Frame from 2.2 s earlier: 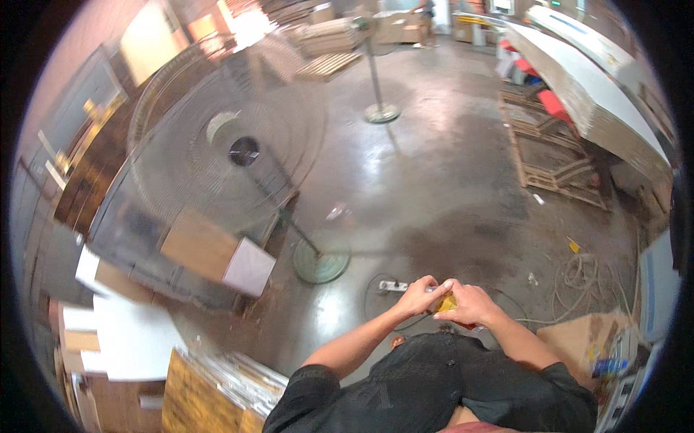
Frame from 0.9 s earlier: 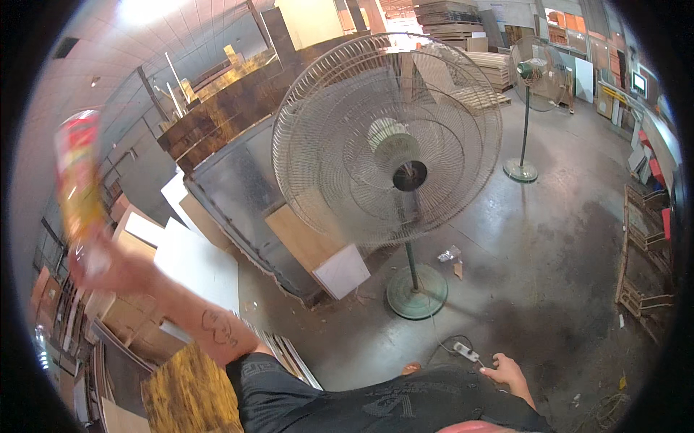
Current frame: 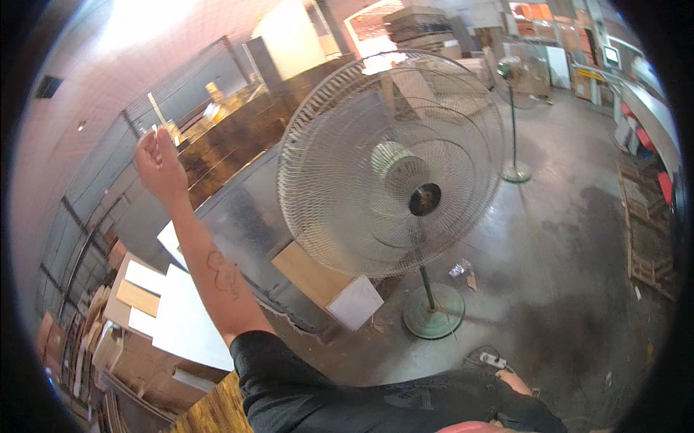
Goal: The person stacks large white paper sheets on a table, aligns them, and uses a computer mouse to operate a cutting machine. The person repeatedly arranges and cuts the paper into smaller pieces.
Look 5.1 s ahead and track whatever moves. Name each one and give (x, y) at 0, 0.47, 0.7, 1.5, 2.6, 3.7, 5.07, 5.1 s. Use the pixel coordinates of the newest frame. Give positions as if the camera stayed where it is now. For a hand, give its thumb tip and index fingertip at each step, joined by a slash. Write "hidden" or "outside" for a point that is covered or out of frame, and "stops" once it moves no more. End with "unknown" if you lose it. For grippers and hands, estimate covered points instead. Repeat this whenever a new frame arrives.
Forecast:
left hand: (160, 128)/(152, 130) (363, 310)/(368, 320) (485, 373)/(482, 370) unknown
right hand: (496, 384)/(497, 376) (504, 397)/(511, 399) (501, 415)/(503, 422) outside unknown

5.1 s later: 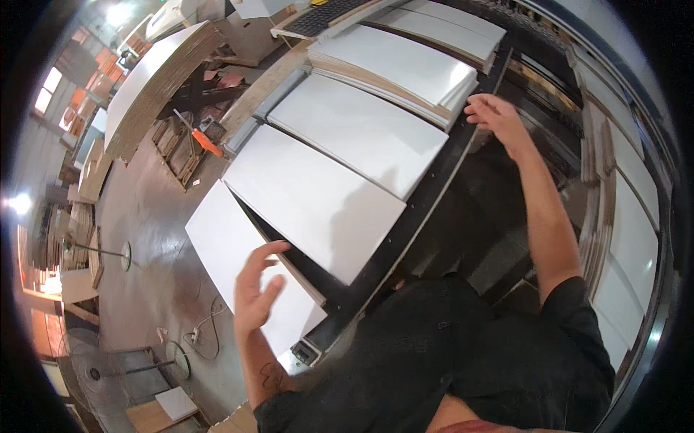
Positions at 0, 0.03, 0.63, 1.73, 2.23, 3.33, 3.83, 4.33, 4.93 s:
stack of white panels: (247, 268) (247, 268) (239, 276) (278, 254) (284, 223) (286, 224) (341, 100) stops
stack of white panels: (312, 200) (312, 200) (312, 200) (335, 165) (353, 141) (375, 110) (394, 50) stops
stack of white panels: (360, 130) (360, 130) (360, 130) (369, 117) (391, 104) (390, 101) (433, 166) stops
stack of white panels: (396, 63) (396, 63) (396, 71) (406, 72) (420, 67) (406, 69) (409, 65) stops
left hand: (281, 283)/(278, 250) (267, 273)/(259, 244) (227, 306)/(236, 303) (261, 281)/(260, 295) (265, 249)/(273, 263) (258, 257)/(253, 272) (376, 83)/(351, 88) (395, 51)/(370, 74) (396, 52)/(372, 70)
right hand: (475, 102)/(469, 104) (475, 92)/(470, 94) (414, 46)/(412, 54) (412, 49)/(413, 61) (423, 43)/(425, 55) (407, 39)/(411, 45) (413, 43)/(413, 39) (418, 35)/(409, 35) (424, 36)/(412, 39)

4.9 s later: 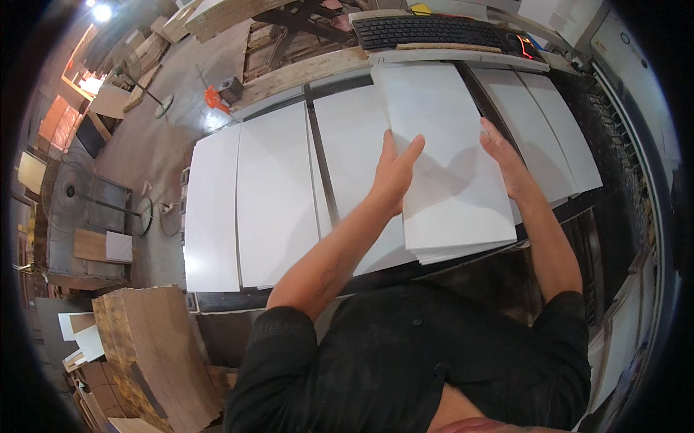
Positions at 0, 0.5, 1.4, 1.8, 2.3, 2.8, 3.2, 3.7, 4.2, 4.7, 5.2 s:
stack of white panels: (213, 211) (213, 211) (213, 211) (194, 204) (209, 207) (222, 217) (234, 212) (237, 212) (234, 205) (233, 200) (233, 198)
stack of white panels: (278, 195) (278, 195) (278, 195) (278, 195) (227, 185) (257, 206) (277, 206) (288, 209) (291, 186) stops
stack of white panels: (350, 157) (350, 157) (350, 157) (350, 157) (311, 262) (343, 280) (356, 281) (382, 278) (405, 259) stops
stack of white panels: (447, 157) (346, 193) (341, 173) (341, 173) (348, 171) (353, 177) (357, 182) (356, 181) (344, 176) stops
stack of white panels: hidden (449, 152) (434, 155) (441, 147) (441, 146) (456, 149) (464, 156) (466, 157) (451, 152) stops
left hand: (423, 135)/(399, 131) (291, 195)/(294, 174) (247, 175)/(232, 162) (180, 218)/(167, 221) (199, 225)/(199, 231) (217, 233)/(213, 237) (221, 228)/(215, 234) (217, 227)/(207, 227) (208, 224)/(207, 232) stops
right hand: (482, 136)/(481, 123) (363, 186)/(384, 148) (479, 146)/(488, 146) (481, 148)/(487, 148) (477, 152)/(481, 153) (492, 149)/(499, 152) (497, 152)/(504, 158) (492, 147)/(498, 156) (518, 55)/(531, 53) (513, 43)/(521, 36) (514, 45)/(520, 38)

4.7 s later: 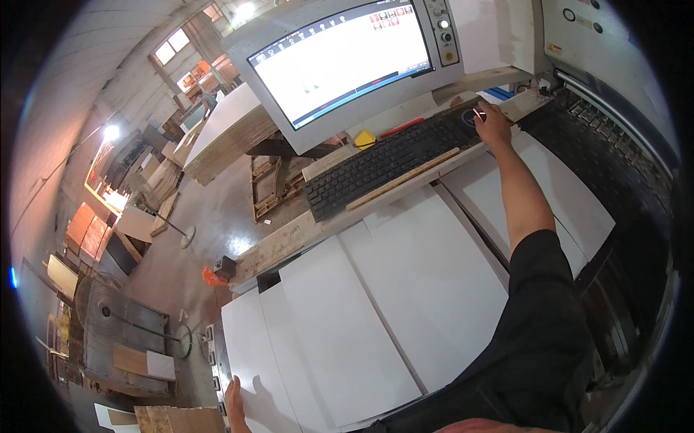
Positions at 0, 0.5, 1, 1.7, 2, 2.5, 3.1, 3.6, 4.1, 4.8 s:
stack of white panels: (252, 363) (251, 361) (254, 363) (237, 398) stops
stack of white panels: (345, 330) (345, 330) (345, 330) (359, 326) (369, 321) (373, 319) (375, 318) (372, 319) (358, 320) (358, 320)
stack of white panels: (439, 281) (439, 281) (439, 281) (455, 273) (454, 274) (451, 274) (450, 273) (448, 274) (448, 280) (444, 279)
left hand: (240, 376)/(240, 382) (239, 376)/(238, 382) (239, 378)/(238, 382) (330, 361)/(300, 341) (343, 345)/(311, 328) (336, 339)/(317, 322) (351, 335)/(323, 322) (345, 333)/(321, 320) (428, 306)/(397, 291) (430, 290)/(408, 285)
right hand: (476, 116)/(481, 102) (478, 119)/(480, 105) (476, 118)/(480, 104) (481, 254)/(492, 229) (471, 267)/(492, 235) (473, 262)/(487, 237) (470, 260)/(485, 241) (468, 256)/(477, 248) (465, 256)/(487, 250) (468, 252)/(493, 258)

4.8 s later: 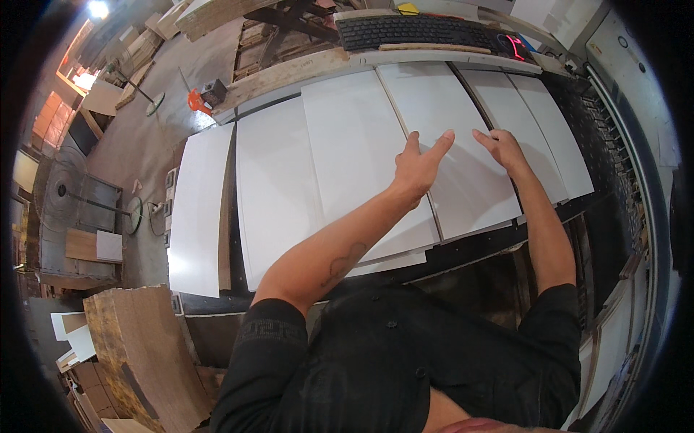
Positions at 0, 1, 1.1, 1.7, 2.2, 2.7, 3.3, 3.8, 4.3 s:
stack of white panels: (198, 211) (198, 211) (198, 211) (198, 211) (198, 211) (198, 211) (198, 212) (178, 215) (174, 216)
stack of white panels: (447, 146) (450, 150) (449, 151) (463, 112) (444, 153) (447, 150) (451, 142) (439, 147) (439, 147)
white panel: hidden hidden hidden (415, 161) (356, 172) (370, 169) (391, 159) stops
left hand: (450, 135)/(413, 138) (458, 144)/(422, 144) (455, 138)/(426, 138) (399, 163)/(371, 146) (327, 195)/(296, 169) (332, 183)/(304, 162) (180, 232)/(178, 243) (175, 224)/(175, 229) (170, 235)/(173, 240)
right hand: (474, 133)/(491, 151) (478, 129)/(498, 142) (478, 133)/(496, 147) (447, 152)/(462, 143) (465, 141)/(489, 125) (468, 141)/(488, 127) (470, 133)/(492, 117) (198, 281)/(221, 241) (185, 267)/(217, 240)

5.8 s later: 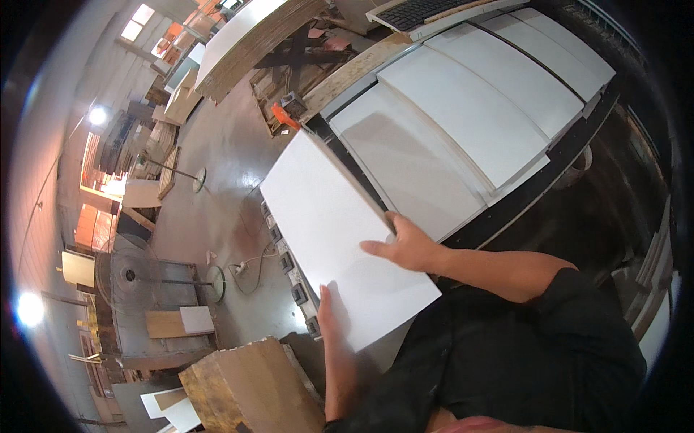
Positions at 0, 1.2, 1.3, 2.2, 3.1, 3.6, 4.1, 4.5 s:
stack of white panels: (342, 238) (390, 179) (390, 179) (408, 158) (413, 149) (407, 154) (445, 143) (488, 125)
stack of white panels: (510, 78) (516, 90) (514, 89) (511, 93) (519, 83) stops
left hand: (320, 287)/(336, 279) (329, 202)/(334, 195) (328, 201)/(334, 194) (340, 173)/(354, 173) (349, 184)/(358, 195) (338, 167)/(346, 182) (363, 156)/(372, 172) (398, 137)/(393, 160)
right hand: (362, 246)/(386, 223) (522, 65)/(531, 79) (520, 65)/(529, 79) (516, 64)/(527, 64) (424, 177)/(439, 159) (418, 168)/(435, 156) (450, 158)/(462, 133) (492, 129)/(500, 110)

